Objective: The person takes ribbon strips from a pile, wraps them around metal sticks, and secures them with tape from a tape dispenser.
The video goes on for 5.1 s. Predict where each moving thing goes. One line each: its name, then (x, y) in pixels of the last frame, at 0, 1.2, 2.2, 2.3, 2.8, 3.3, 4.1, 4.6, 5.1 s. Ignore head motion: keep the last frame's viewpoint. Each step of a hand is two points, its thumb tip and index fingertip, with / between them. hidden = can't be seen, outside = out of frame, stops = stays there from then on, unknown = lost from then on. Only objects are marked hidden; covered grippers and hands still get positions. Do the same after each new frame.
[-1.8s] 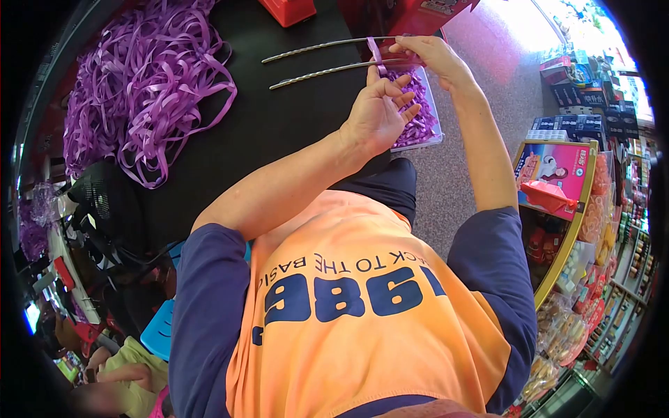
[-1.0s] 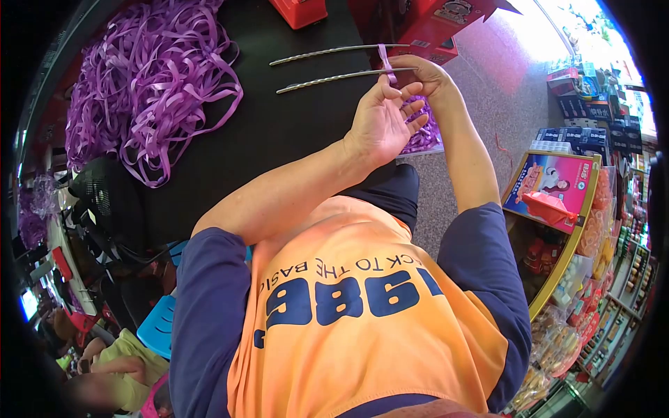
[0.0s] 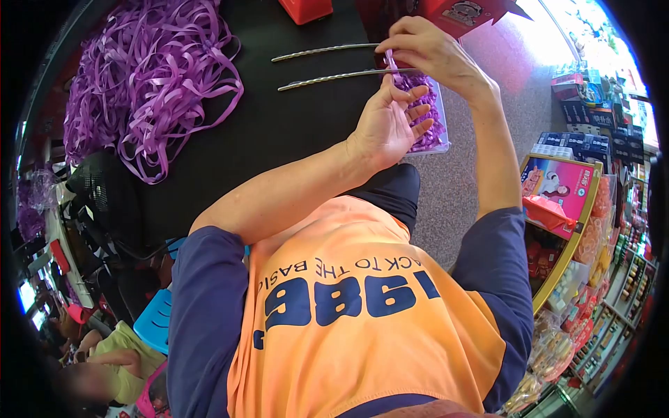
left hand: (407, 89)/(406, 80) (406, 93)/(407, 78) (448, 189)/(466, 174) (447, 191)/(465, 180) (452, 185)/(469, 175) (448, 206)/(454, 203) (441, 217)/(446, 214) (450, 139)/(454, 151) (449, 134)/(450, 138)
right hand: (396, 55)/(387, 48) (426, 54)/(406, 44) (414, 39)/(413, 37) (402, 56)/(399, 61) (396, 66)/(397, 70) (389, 49)/(384, 47) (430, 117)/(427, 115) (336, 186)/(336, 187) (328, 185)/(328, 179)

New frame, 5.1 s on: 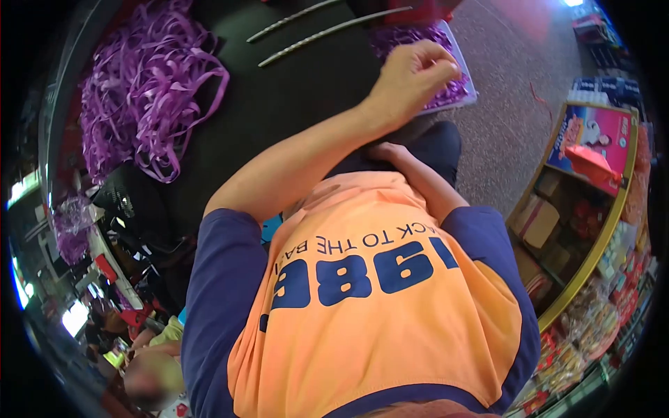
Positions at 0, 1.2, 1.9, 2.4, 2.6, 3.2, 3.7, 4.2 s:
left hand: (452, 70)/(456, 74) (424, 71)/(435, 66) (430, 82)/(440, 73) (420, 115)/(412, 114) (421, 118)/(413, 118) (427, 117)/(435, 111) (463, 82)/(470, 72) (452, 104)/(461, 91)
right hand: (358, 153)/(357, 148) (359, 202)/(354, 194) (370, 179)/(367, 166) (377, 156)/(377, 144) (389, 151)/(389, 139) (425, 156)/(433, 142) (444, 161)/(441, 160) (426, 155)/(424, 154)

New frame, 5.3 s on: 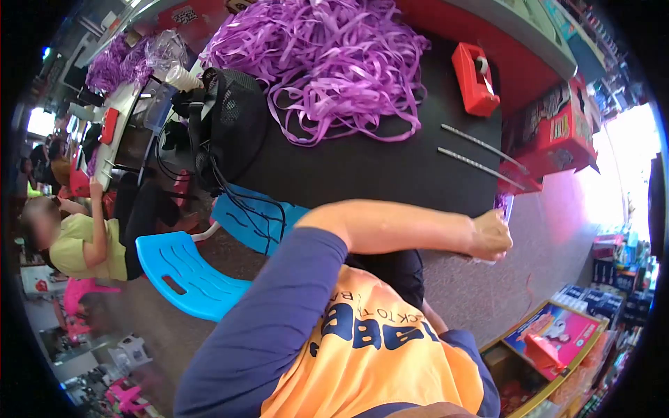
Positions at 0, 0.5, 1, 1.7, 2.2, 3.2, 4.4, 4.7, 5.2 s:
purple ribbon strip: hidden hidden hidden hidden hidden hidden (570, 155) (566, 200) (525, 180)
left hand: (496, 256)/(489, 249) (478, 251)/(484, 238) (475, 256)/(483, 240) (476, 258)/(482, 243) (473, 259)/(479, 242) (313, 129)/(310, 122) (596, 165)/(585, 152) (585, 217)/(578, 211) (540, 174)/(536, 172)
right hand: (437, 248)/(432, 243) (416, 229)/(411, 228) (431, 231)/(426, 229) (432, 258)/(429, 253) unknown

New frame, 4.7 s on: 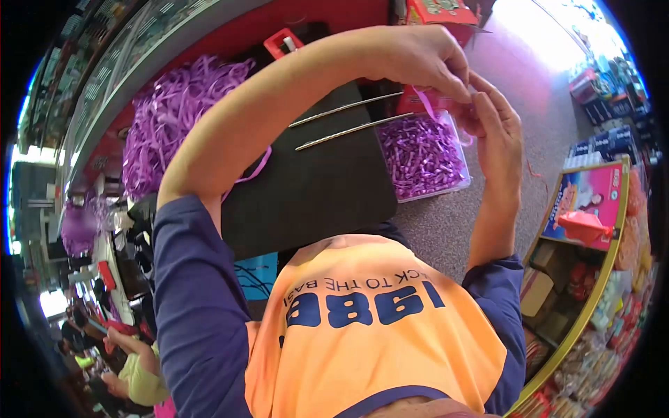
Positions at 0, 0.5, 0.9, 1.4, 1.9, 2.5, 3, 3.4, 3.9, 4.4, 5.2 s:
purple ribbon strip: (426, 102) (408, 103) (388, 101) (384, 106) (382, 110) (389, 131) (389, 135) (392, 139) (382, 139) (390, 150) (399, 178)
left hand: (464, 102)/(454, 101) (416, 87)/(416, 86) (382, 73)/(384, 67) (381, 96)/(379, 93) stops
right hand: (485, 95)/(468, 74) (425, 104)/(421, 103) (395, 102)/(390, 104) (390, 106)/(385, 107) (389, 105)/(387, 95) (394, 146)/(395, 142) (389, 163)/(384, 162) (397, 158)/(400, 158) (382, 173)/(386, 171) (397, 207)/(397, 201) (410, 253)/(415, 248)

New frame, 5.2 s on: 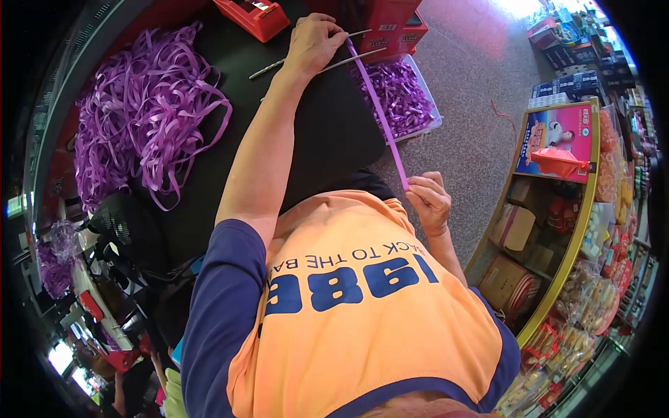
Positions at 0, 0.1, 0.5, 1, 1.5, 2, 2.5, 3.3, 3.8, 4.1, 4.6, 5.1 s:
purple ribbon strip: (380, 115) (380, 114) (382, 113) (387, 115) (363, 44) (333, 14) (357, 54) (369, 79) (366, 64) (349, 27) (355, 50) (353, 52)
right hand: (404, 194)/(409, 187) (404, 194)/(409, 187) (406, 188)/(412, 178) (418, 193)/(418, 192) (490, 0)/outside outside (331, 13)/(317, 15) (420, 116)/(401, 105) (446, 70)/(412, 49) outside (361, 14)/(342, 19) (392, 58)/(376, 59)

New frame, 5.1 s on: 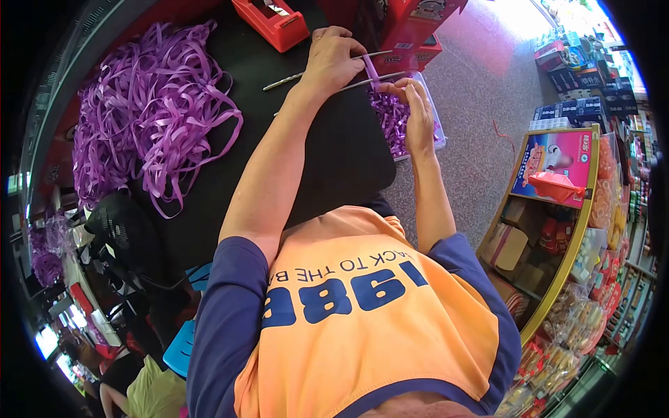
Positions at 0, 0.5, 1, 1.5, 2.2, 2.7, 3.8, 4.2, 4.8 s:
piece of clear tape: hidden hidden hidden hidden outside (288, 22) (397, 92) (410, 91) (414, 97)
left hand: (358, 62)/(361, 49) (404, 86)/(412, 97) (365, 77)/(395, 74) (360, 77)/(384, 79) (363, 77)/(386, 78) (365, 74)/(398, 68) (401, 92)/(386, 76) (403, 95)/(390, 78) (405, 96)/(386, 77)
right hand: (412, 85)/(395, 84) (398, 58)/(392, 64) (399, 58)/(392, 67) outside outside/(290, 1) (290, 21)/(300, 28) (405, 97)/(399, 89) (415, 97)/(412, 91) (420, 92)/(418, 91)

